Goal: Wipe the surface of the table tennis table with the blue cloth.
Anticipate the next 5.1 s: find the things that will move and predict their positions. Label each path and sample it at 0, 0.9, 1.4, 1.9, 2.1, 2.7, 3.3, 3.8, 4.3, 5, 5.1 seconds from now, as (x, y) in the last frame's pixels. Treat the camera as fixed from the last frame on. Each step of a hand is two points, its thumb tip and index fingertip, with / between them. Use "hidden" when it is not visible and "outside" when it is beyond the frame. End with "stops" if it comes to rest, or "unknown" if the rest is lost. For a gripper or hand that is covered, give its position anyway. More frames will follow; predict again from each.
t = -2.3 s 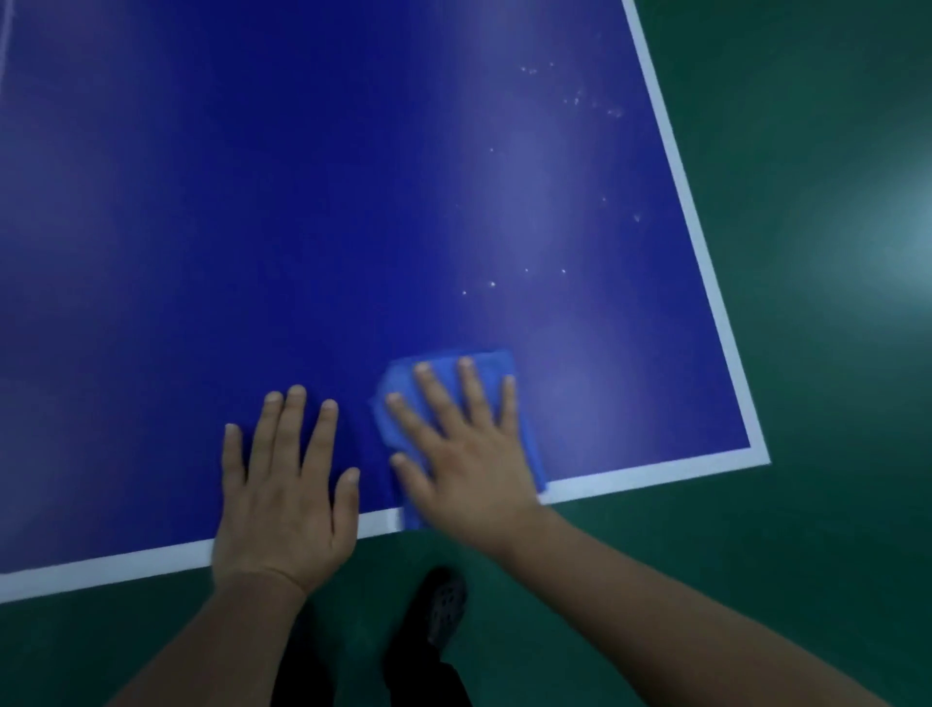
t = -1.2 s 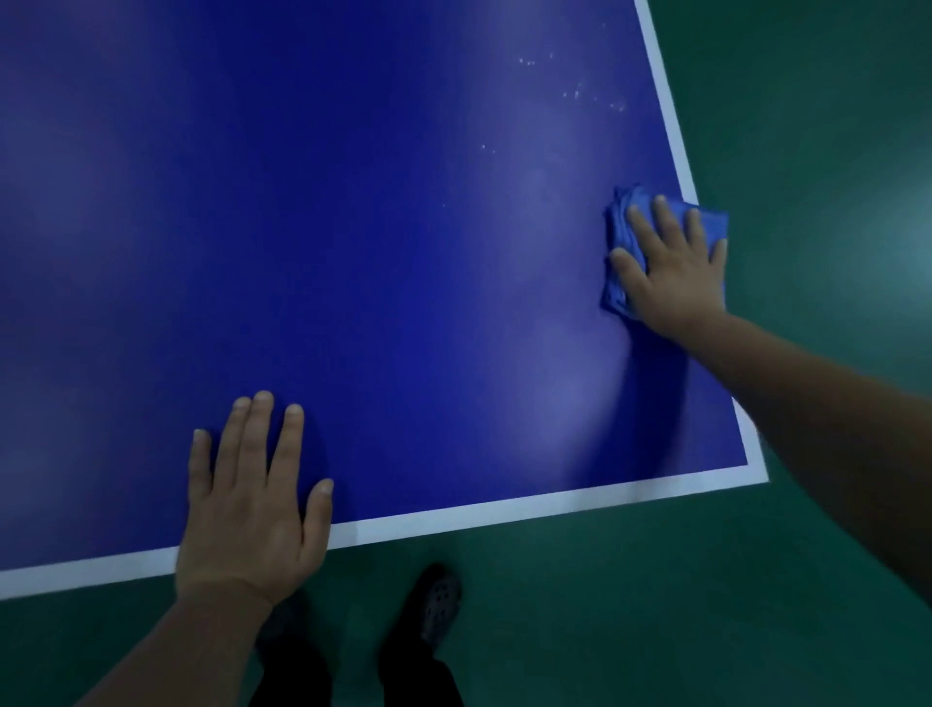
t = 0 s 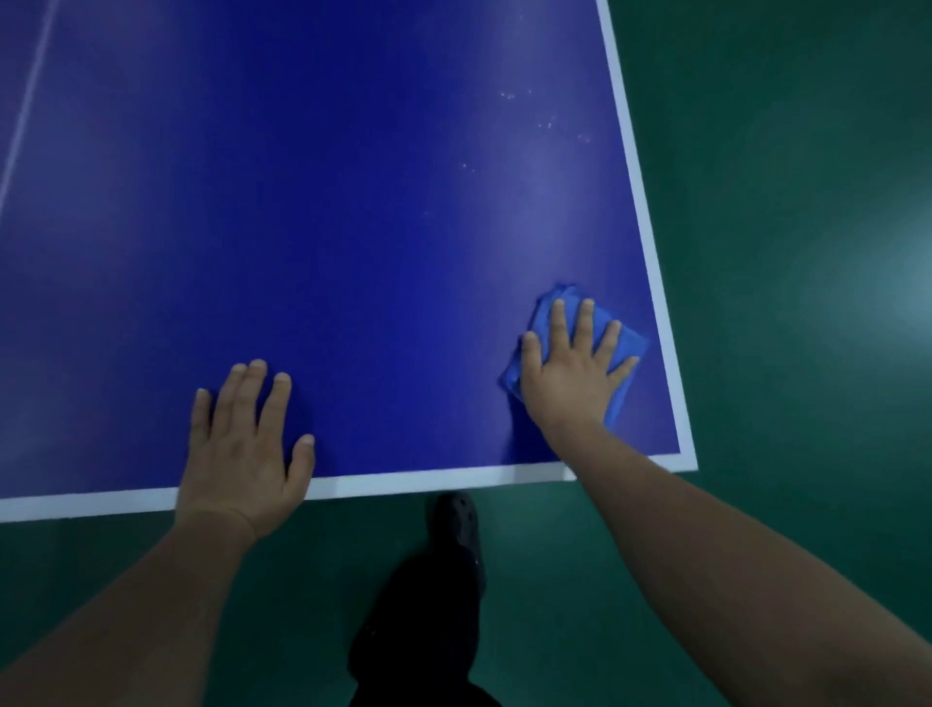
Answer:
folded blue cloth: (574, 360) (373, 247) (530, 166) (575, 135) (559, 229) (580, 139) (574, 124) (530, 81) (535, 92) (500, 3) outside
left hand: (302, 437)/(271, 384) (354, 334)/(318, 308) (360, 338)/(321, 308) (362, 334)/(318, 312) (410, 310)/(360, 294) (510, 266)/(461, 263) (506, 269)/(460, 262) (506, 269)/(462, 266) (507, 269)/(462, 264) (500, 176)/(454, 186) (501, 177)/(453, 188)
right hand: (531, 336)/(560, 302) (329, 268)/(313, 230) (494, 155)/(507, 126) (544, 141)/(541, 112) (531, 253)/(508, 225) (553, 154)/(532, 125) (550, 141)/(531, 110) (506, 99)/(485, 71) (512, 116)/(486, 91) (474, 17)/outside outside

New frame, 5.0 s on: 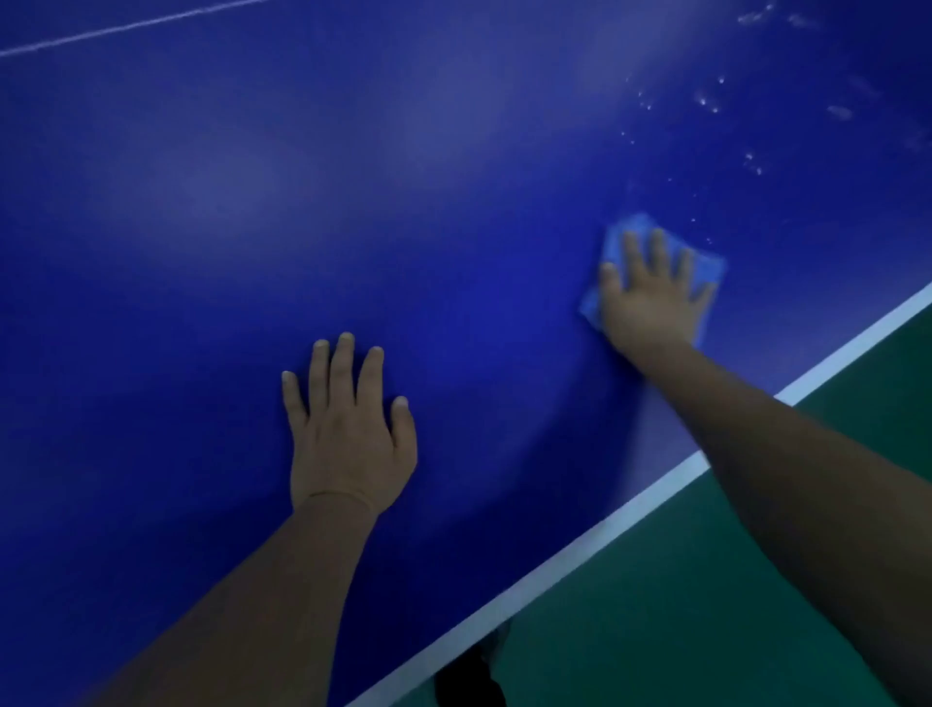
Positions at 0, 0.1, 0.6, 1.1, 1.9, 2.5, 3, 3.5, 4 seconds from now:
folded blue cloth: (654, 286) (713, 316) (632, 331) (563, 454) (655, 362) (635, 285) (699, 282) (609, 292) (600, 215)
left hand: (394, 396)/(365, 351) (394, 397)/(365, 352) (394, 399)/(362, 353) (393, 400)/(360, 356) (395, 399)/(363, 354) (425, 383)/(381, 347) (538, 318)/(488, 285) stops
right hand: (610, 269)/(634, 235) (674, 289)/(704, 266) (586, 331)/(594, 290) (515, 486)/(506, 428) (607, 367)/(612, 321) (595, 301)/(582, 260) (660, 300)/(642, 261) (596, 337)/(555, 306) (568, 243)/(542, 206)

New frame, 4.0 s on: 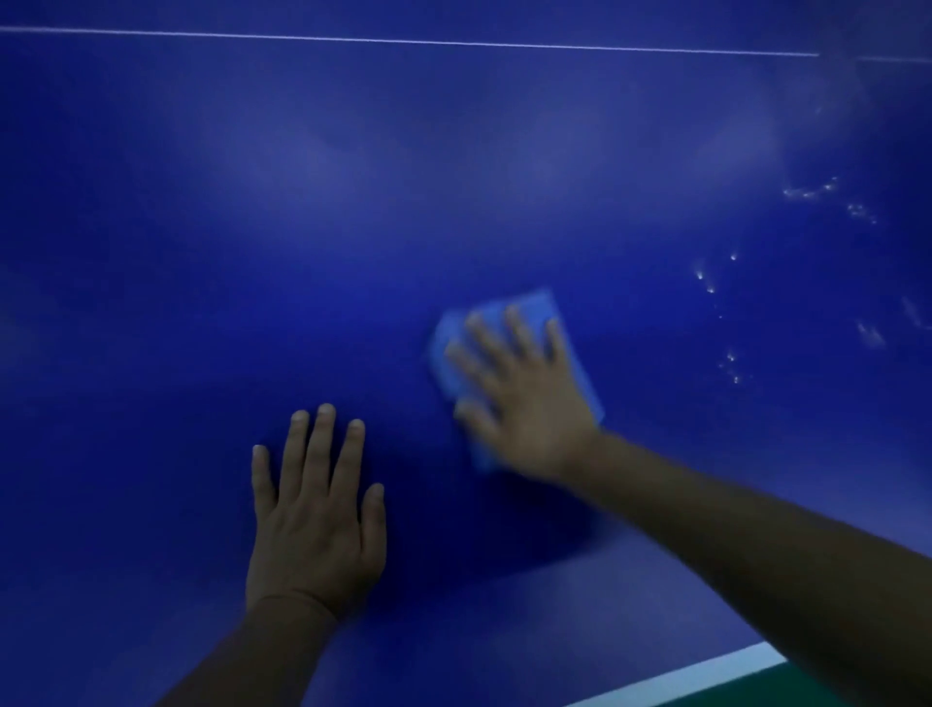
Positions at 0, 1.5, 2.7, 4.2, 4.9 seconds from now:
folded blue cloth: (514, 376) (598, 622) (568, 266) (622, 56) (598, 141)
left hand: (372, 483)/(348, 424) (375, 485)/(347, 423) (439, 329)/(406, 294) (469, 249)/(435, 218) (470, 246)/(435, 217)
right hand: (463, 397)/(457, 343) (538, 642)/(535, 569) (523, 276)/(513, 227) (582, 56)/(588, 24) (559, 161)/(541, 125)

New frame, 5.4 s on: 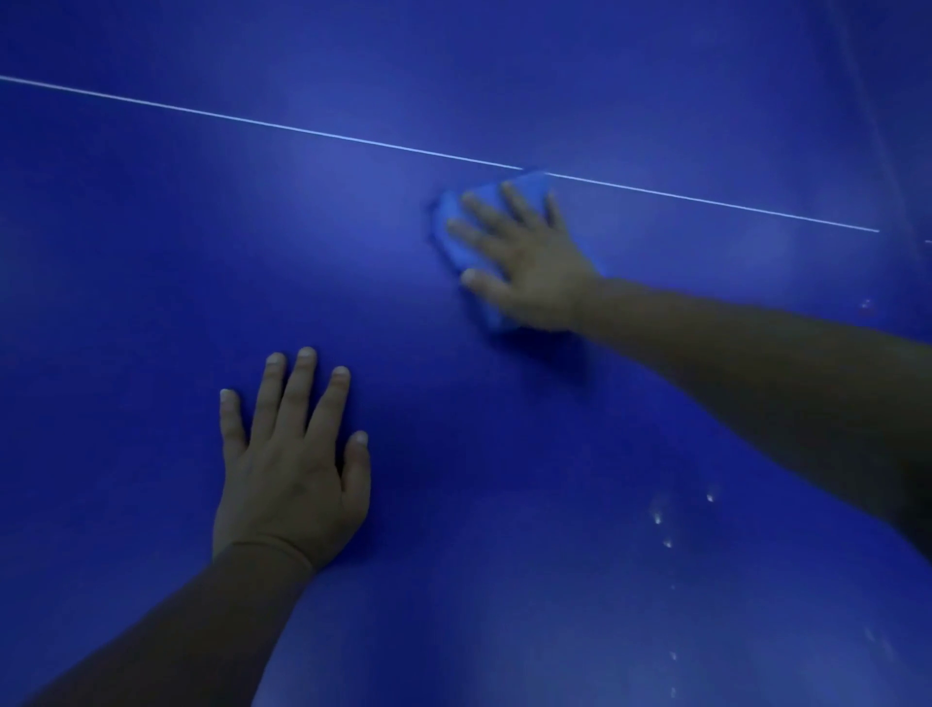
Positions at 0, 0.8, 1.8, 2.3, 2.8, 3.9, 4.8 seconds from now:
folded blue cloth: (510, 248) (698, 394) outside outside outside outside outside
left hand: (355, 433)/(330, 372) (358, 436)/(333, 369) outside/(371, 650) outside/(385, 658) outside/(385, 666) outside/(412, 676) (627, 676)/(600, 583)
right hand: (462, 272)/(452, 218) (641, 388)/(648, 332) outside/(645, 646) outside outside outside outside/(740, 671)

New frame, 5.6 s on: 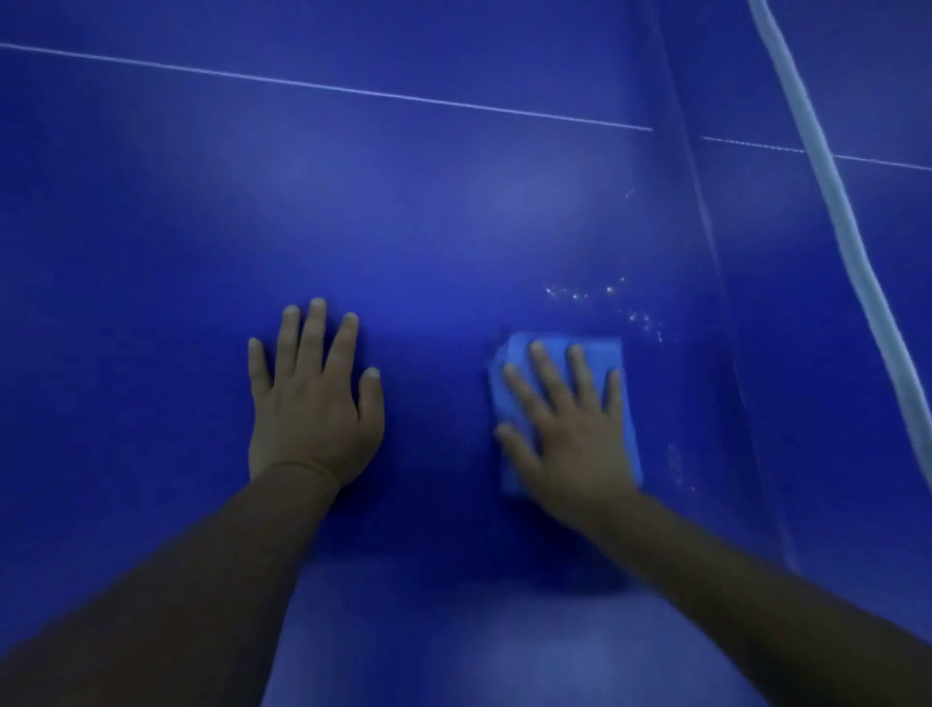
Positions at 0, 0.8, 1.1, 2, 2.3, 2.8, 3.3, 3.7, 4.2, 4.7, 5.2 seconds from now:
folded blue cloth: (565, 414) (609, 261) (499, 282) (608, 129) (578, 161) (667, 256) (624, 263) (620, 167) (616, 158) (629, 202) (587, 374)
right hand: (501, 422)/(510, 364) (558, 253)/(578, 215) (444, 287)/(451, 243) (567, 110)/(589, 93) (529, 137)/(560, 108) (631, 212)/(679, 205) (577, 243)/(609, 215) (577, 138)/(599, 115) (574, 143)/(585, 109) (592, 208)/(590, 161) (553, 404)/(518, 355)

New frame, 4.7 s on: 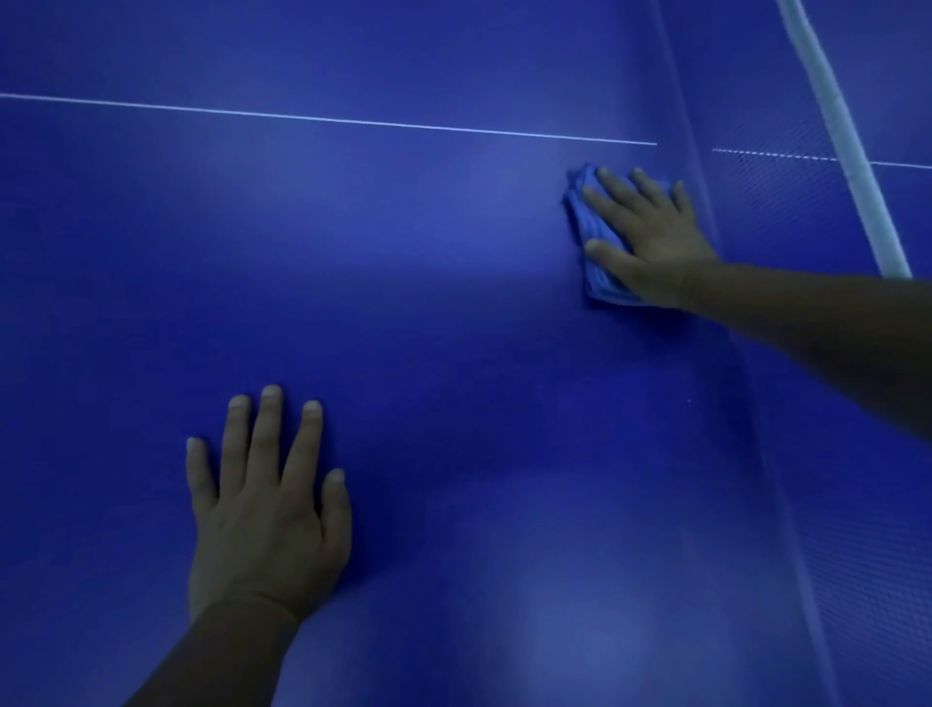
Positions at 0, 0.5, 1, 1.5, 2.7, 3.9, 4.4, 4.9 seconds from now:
folded blue cloth: (631, 238) (585, 452) (510, 658) (545, 264) outside outside outside outside
left hand: (332, 468)/(302, 404) (333, 470)/(302, 402) (297, 516)/(261, 424) (250, 573)/(224, 486) outside/(416, 638) (496, 622)/(492, 535) stops
right hand: (588, 247)/(585, 187) (547, 488)/(505, 428) outside/(442, 639) (482, 252)/(507, 200) outside outside outside outside

